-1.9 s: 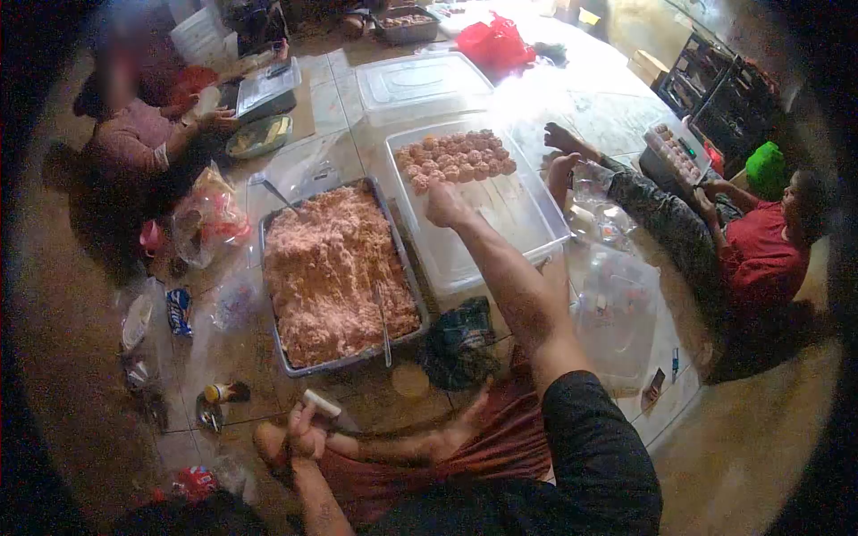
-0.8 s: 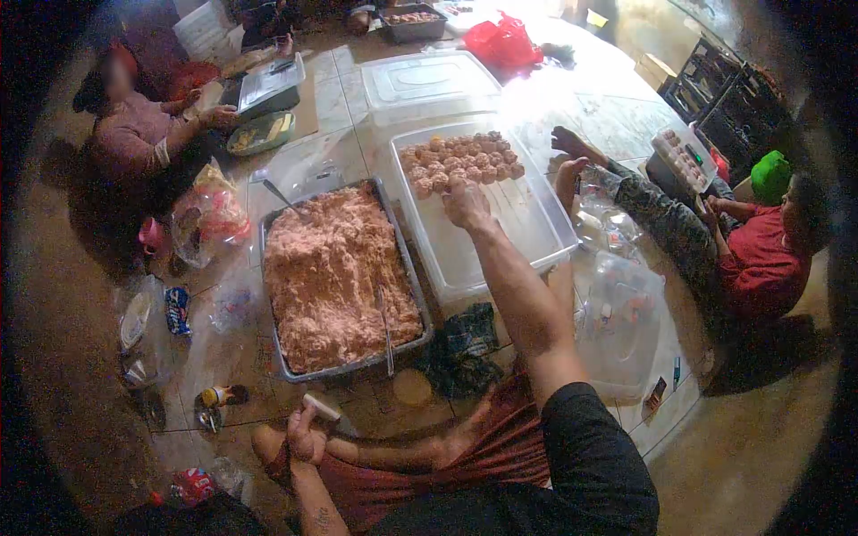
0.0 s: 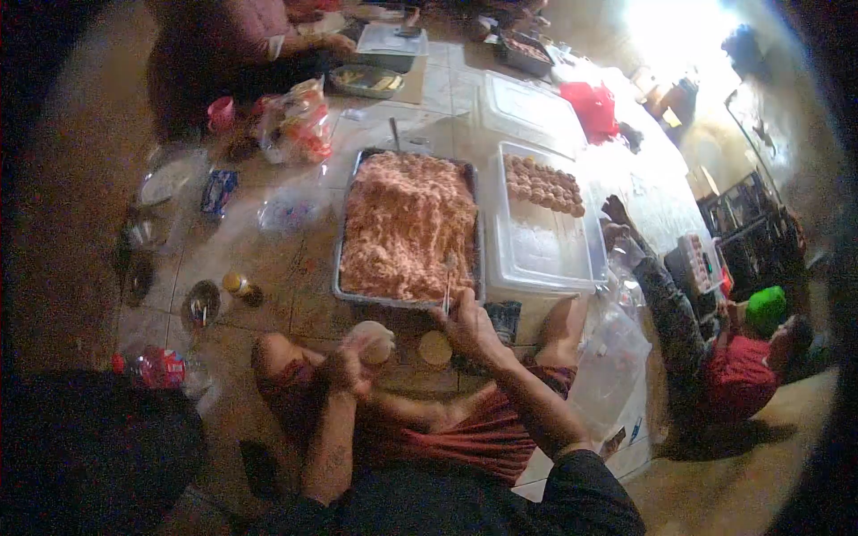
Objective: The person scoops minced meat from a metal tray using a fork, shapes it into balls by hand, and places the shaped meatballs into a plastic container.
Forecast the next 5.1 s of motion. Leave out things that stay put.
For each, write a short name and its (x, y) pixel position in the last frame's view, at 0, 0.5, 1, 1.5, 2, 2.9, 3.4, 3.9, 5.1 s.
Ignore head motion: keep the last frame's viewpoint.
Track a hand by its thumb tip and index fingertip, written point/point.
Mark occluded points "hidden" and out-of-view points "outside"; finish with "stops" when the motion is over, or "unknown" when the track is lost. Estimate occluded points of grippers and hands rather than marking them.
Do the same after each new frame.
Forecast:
metal fork: (446, 283) (466, 231) (417, 158) (391, 197) (427, 175) (470, 250) (455, 182) (455, 215) (461, 287)
round dumpling wrapper: (371, 342) (386, 339) (398, 344) (408, 347) (402, 345) (393, 347) (393, 347) (402, 344) (387, 349)
left hand: (357, 332)/(369, 327) (381, 335)/(392, 338) (397, 343)/(400, 342) (399, 353)/(404, 339) (396, 347)/(404, 336) (395, 345)/(398, 343) (394, 351)/(397, 343) (400, 353)/(400, 342) (395, 346)/(385, 341)
right hand: (442, 306)/(456, 302) (470, 230)/(473, 220) (423, 161)/(418, 154) (409, 193)/(399, 188) (437, 182)/(427, 176) (486, 253)/(480, 246) (466, 186)/(461, 173) (461, 218)/(456, 214) (475, 295)/(470, 289)

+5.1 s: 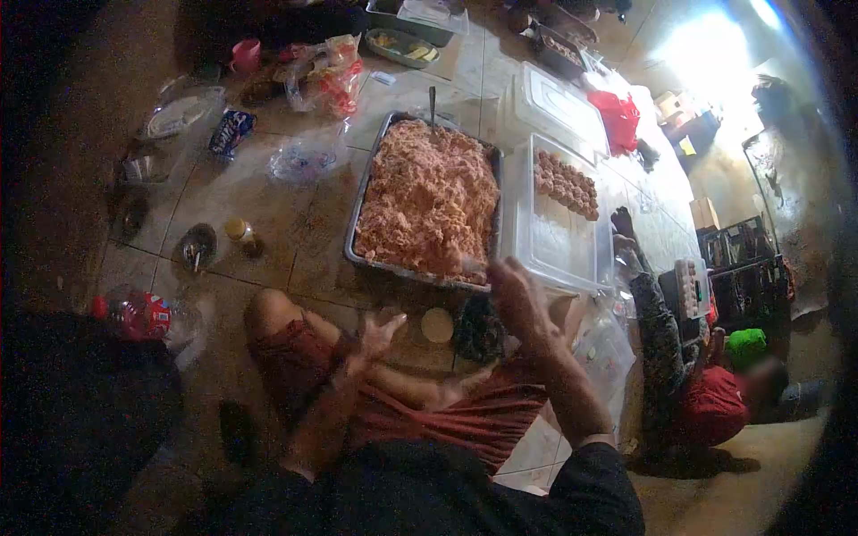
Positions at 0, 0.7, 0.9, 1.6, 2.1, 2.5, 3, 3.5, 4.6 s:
metal fork: (479, 268) (461, 246) (455, 240) (489, 241) (495, 165) (500, 183) (489, 195) (446, 237) (503, 195)
right hand: (494, 279)/(490, 272) (477, 256)/(475, 249) (475, 256)/(473, 250) (500, 245)/(501, 242) (501, 178)/(498, 169) (515, 190)/(515, 186) (498, 201)/(503, 199) (460, 250)/(461, 239) (518, 195)/(516, 193)

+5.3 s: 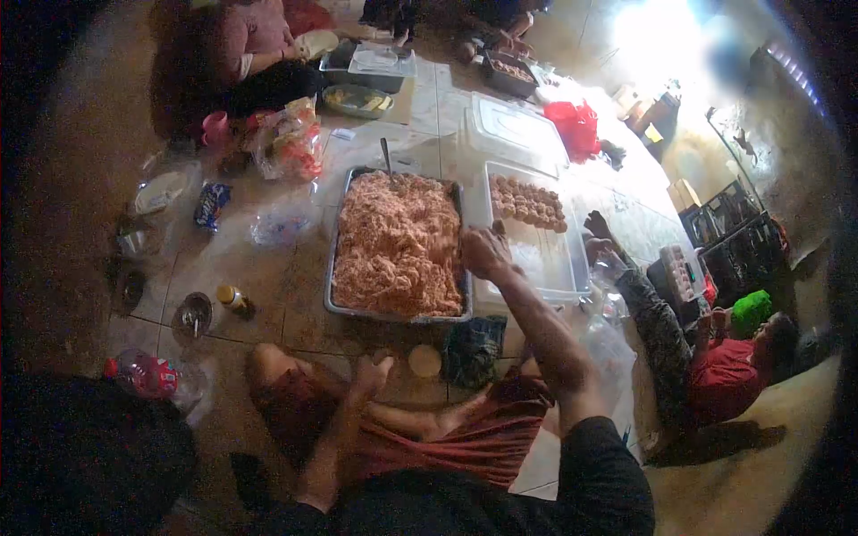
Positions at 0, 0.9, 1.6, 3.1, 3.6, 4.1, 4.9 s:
metal fork: (457, 237) (448, 285) (453, 225) (426, 287) (457, 194) (441, 217) (439, 268)
left hand: (391, 360)/(380, 356) (383, 358)/(376, 354) (384, 370)/(381, 365) (378, 368)/(374, 366) (382, 373)/(378, 373) (382, 368)/(375, 374) (384, 366)/(380, 356)
right hand: (466, 251)/(466, 243) (471, 286)/(467, 281) (470, 221)/(467, 220) (449, 289)/(441, 286) (464, 195)/(464, 195) (452, 216)/(454, 216) (460, 273)/(450, 268)

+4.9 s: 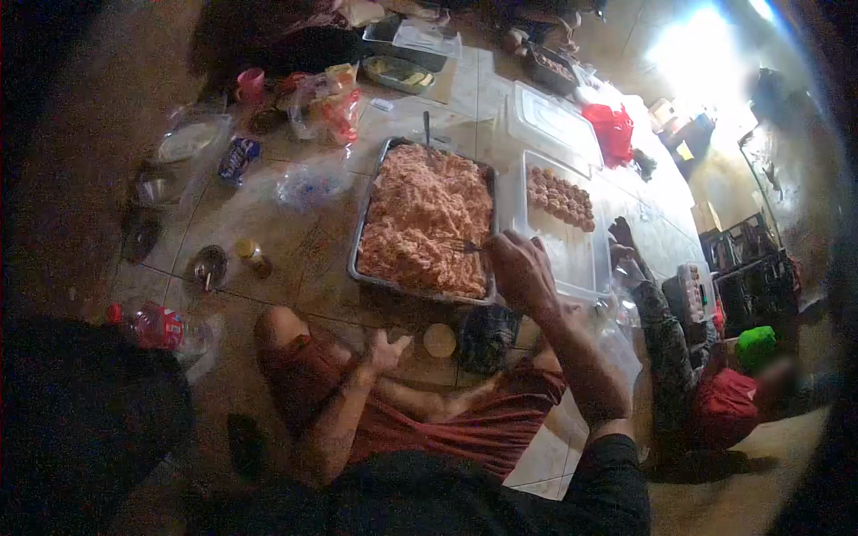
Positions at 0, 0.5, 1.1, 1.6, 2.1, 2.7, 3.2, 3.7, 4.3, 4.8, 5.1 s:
metal fork: (473, 247) (489, 279) (484, 284) (490, 291) (488, 294) (455, 317) (440, 337) (439, 339) (482, 256) (436, 328) (421, 335)
round dumpling wrapper: (399, 343) (398, 340) (396, 341) (396, 342) (399, 345) (448, 299) (397, 313) (398, 328) (382, 342) (403, 331) (395, 329)
left hand: (397, 341)/(393, 331) (407, 340)/(398, 333) (398, 345)/(383, 329) (403, 342)/(393, 327) (401, 339)/(389, 327) (390, 276)/(450, 276) (353, 287)/(408, 281) (362, 300)/(409, 306) (355, 311)/(385, 324) (363, 291)/(417, 303) (350, 296)/(400, 298)
right hand: (494, 255)/(484, 248) (511, 294)/(498, 277) (502, 296)/(491, 286) (504, 294)/(500, 289) (503, 296)/(503, 292) (474, 331)/(473, 319) (467, 362)/(459, 342) (463, 359)/(459, 341) (494, 274)/(495, 265) (461, 341)/(458, 328) (446, 351)/(441, 340)

